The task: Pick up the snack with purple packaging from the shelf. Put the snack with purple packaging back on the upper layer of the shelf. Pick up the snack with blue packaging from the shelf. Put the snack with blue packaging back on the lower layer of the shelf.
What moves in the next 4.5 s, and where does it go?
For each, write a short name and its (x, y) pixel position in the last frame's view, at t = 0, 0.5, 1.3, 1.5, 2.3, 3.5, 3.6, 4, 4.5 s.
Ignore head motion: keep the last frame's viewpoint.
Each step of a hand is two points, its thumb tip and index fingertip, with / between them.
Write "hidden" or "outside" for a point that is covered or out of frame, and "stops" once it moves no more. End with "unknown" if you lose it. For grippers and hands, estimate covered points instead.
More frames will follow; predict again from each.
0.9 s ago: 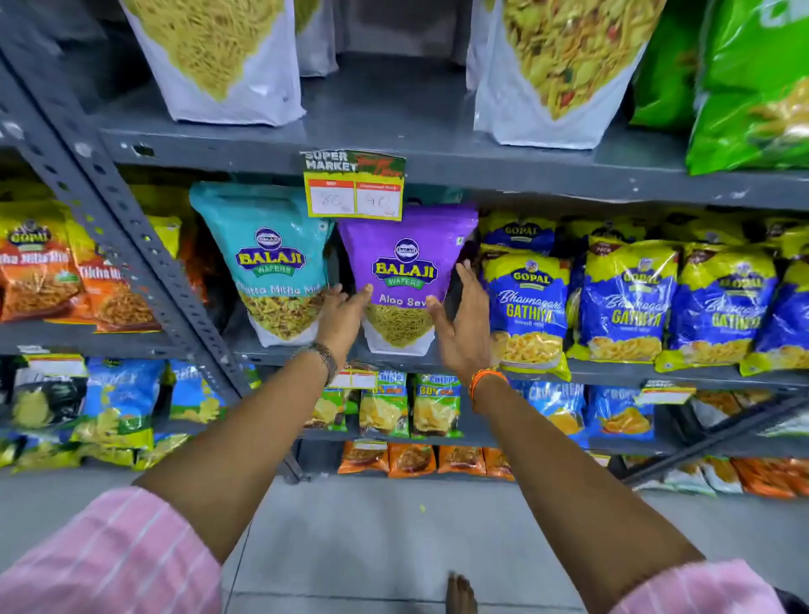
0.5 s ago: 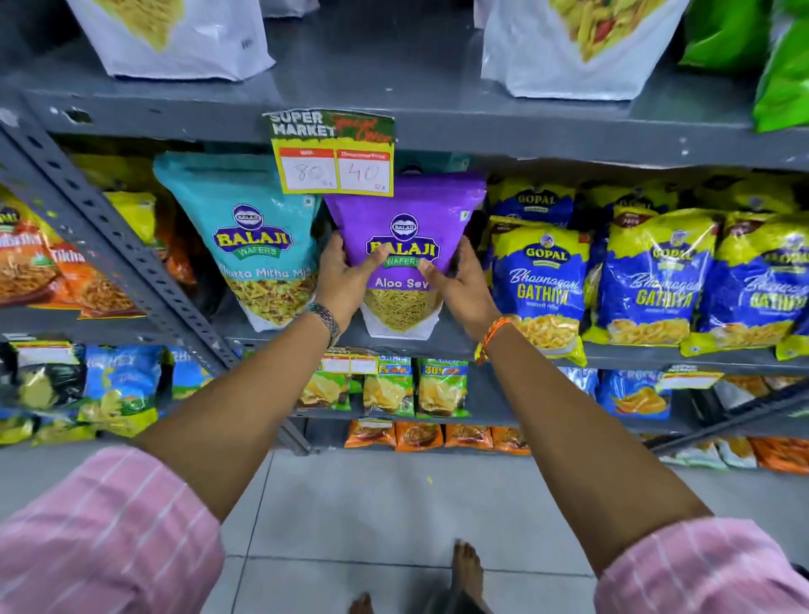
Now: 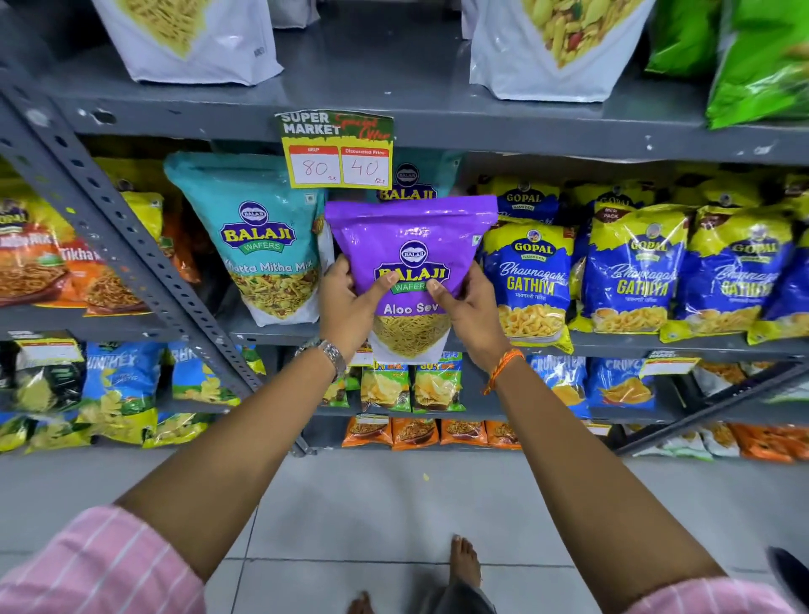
purple Balaji Aloo Sev snack bag: (411, 281) (401, 287) outside outside outside stops
teal-blue Balaji Khatta Mitha snack bag: (560, 32) (560, 32) (560, 32) (560, 32) outside (495, 179) (462, 239) (411, 288) (407, 253)
left hand: (391, 279)/(374, 259) (375, 258)/(339, 233) outside outside (609, 14)/outside (519, 315)/(459, 190) (484, 346)/(426, 241) (424, 336)/(378, 291) (413, 311)/(368, 269)
right hand: (431, 282)/(442, 262) (441, 270)/(468, 236) outside outside outside (593, 133)/(643, 24) (513, 226)/(552, 148) (426, 284)/(446, 246) (415, 248)/(437, 219)

